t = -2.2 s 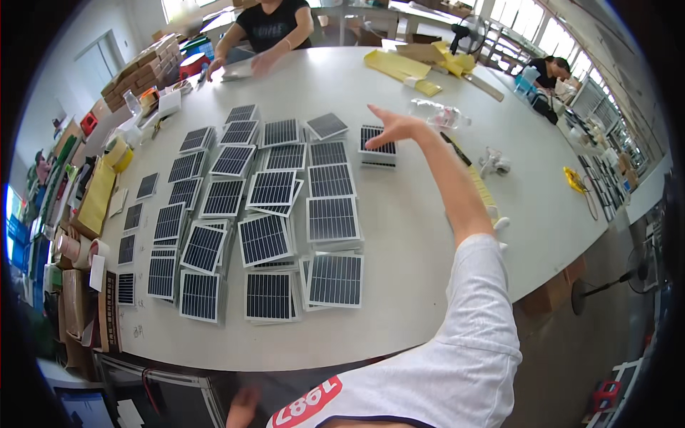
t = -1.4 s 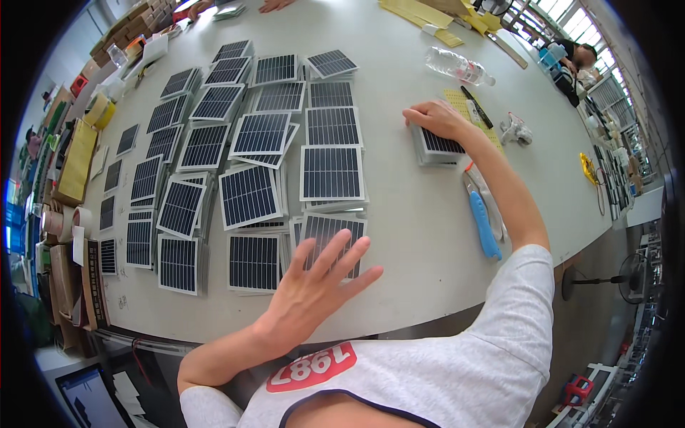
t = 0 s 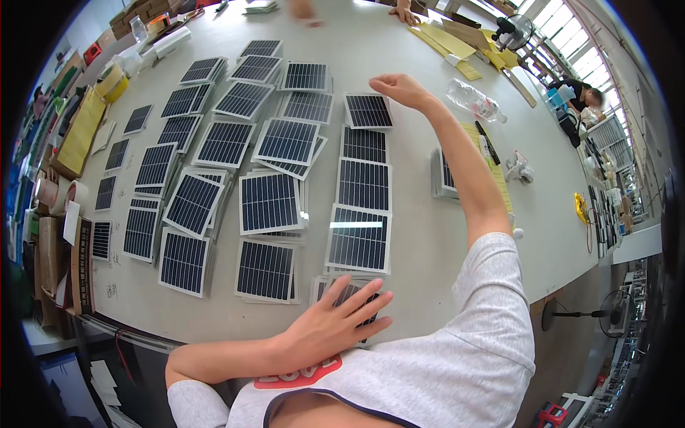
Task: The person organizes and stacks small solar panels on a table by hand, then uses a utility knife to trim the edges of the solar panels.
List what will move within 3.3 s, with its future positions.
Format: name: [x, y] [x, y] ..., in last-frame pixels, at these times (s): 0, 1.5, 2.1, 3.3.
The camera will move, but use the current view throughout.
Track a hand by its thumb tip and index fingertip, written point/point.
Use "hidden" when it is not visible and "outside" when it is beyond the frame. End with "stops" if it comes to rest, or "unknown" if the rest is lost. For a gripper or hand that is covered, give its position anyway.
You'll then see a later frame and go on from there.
small solar panel: hidden [394, 63] [386, 62] [384, 117]
left hand: [355, 333]/[388, 319] [362, 337]/[367, 336] [362, 337]/[367, 335] [361, 274]/[381, 236]
right hand: [368, 85]/[369, 85] [405, 70]/[406, 70] [402, 65]/[400, 65] [409, 97]/[403, 99]

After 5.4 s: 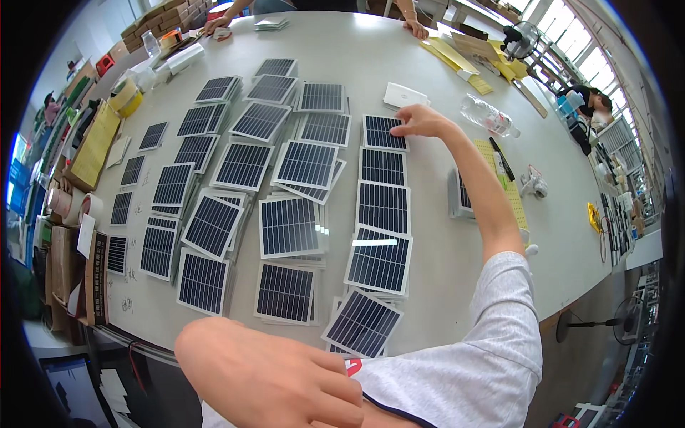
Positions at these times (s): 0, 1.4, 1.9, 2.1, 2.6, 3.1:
small solar panel: [384, 132] [375, 100] [347, 104] [353, 104] [410, 93] [408, 78]
left hand: outside [368, 164]/[364, 176] [346, 157]/[364, 167] [348, 161]/[366, 167] [385, 274]/[401, 234] [387, 275]/[400, 233]
right hand: [394, 121]/[400, 116] [404, 86]/[398, 91] [388, 94]/[380, 99] [392, 95]/[387, 99] [419, 102]/[424, 100] [421, 85]/[421, 85]

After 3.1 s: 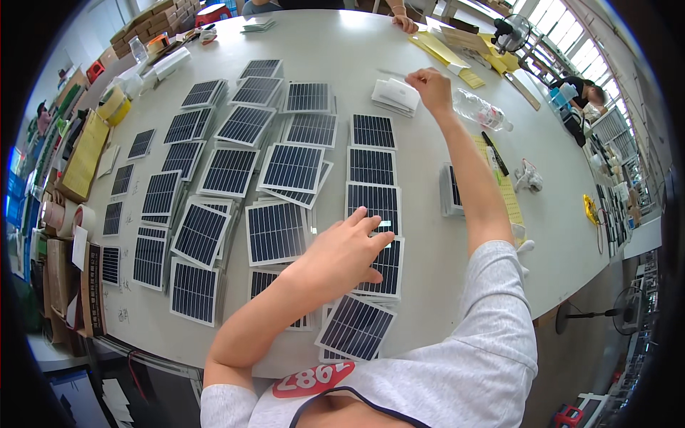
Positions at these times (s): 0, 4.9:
right hand: [408, 81]/[408, 81] [384, 125]/[384, 108]

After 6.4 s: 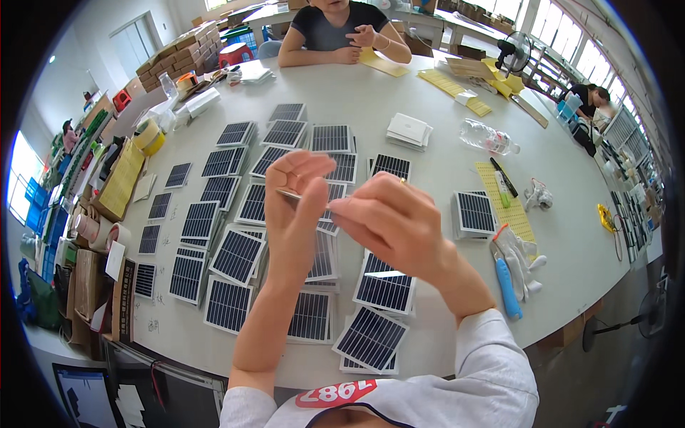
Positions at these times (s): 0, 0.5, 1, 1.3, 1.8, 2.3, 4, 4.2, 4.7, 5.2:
small solar panel: [305, 201] [353, 179] [330, 177] [289, 177] [380, 241] [363, 235] outside [285, 375] [256, 364] [299, 301]
left hand: [319, 179]/[306, 152] [296, 161]/[337, 148] [266, 165]/[302, 153] [226, 160]/[255, 146] unknown
right hand: [340, 218]/[336, 206] [368, 140]/[354, 153] [363, 153]/[333, 157] [368, 165]/[346, 183] [425, 239]/[387, 221] [354, 337]/[406, 304] outside outside outside outside

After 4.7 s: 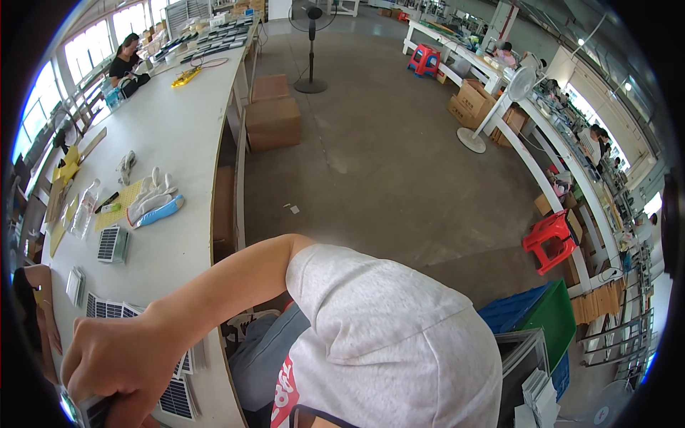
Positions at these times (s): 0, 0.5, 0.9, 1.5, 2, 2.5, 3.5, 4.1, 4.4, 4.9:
small solar panel: [88, 410] [90, 387] [102, 415] [110, 405] [112, 378] [128, 325] hidden hidden outside [101, 332]
left hand: [124, 406]/[111, 399] [115, 388]/[122, 398] [115, 387]/[89, 389] [96, 417]/[106, 426] [107, 409]/[132, 363] [142, 338]/[144, 341] unknown
right hand: outside/[109, 400] [107, 426]/[89, 388] outside/[117, 398] outside/[121, 398] [125, 386]/[128, 346] [137, 321]/[147, 311] unknown

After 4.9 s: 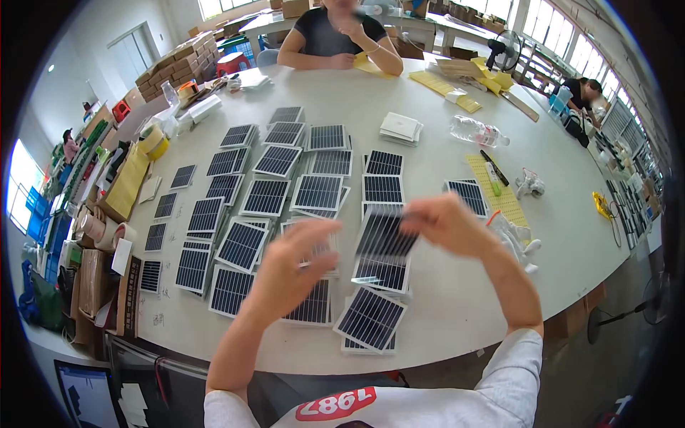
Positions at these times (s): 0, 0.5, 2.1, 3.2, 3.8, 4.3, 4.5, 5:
small solar panel: [386, 232] [406, 125] [405, 124] [405, 124] hidden hidden hidden hidden
small solar panel: [384, 164] [384, 164] [380, 156] [395, 136] [387, 108] [396, 118] [399, 112] [392, 108]
left hand: [332, 255]/[337, 228] outside outside outside [310, 153]/[290, 134] [189, 208]/[201, 169] [187, 214]/[207, 169] [330, 172]/[325, 157]
right hand: [403, 232]/[404, 227] [415, 135]/[418, 133] [404, 159]/[404, 147] [397, 139]/[405, 133] [409, 123]/[402, 117] [408, 142]/[409, 123] [413, 136]/[413, 119] [388, 198]/[396, 182]

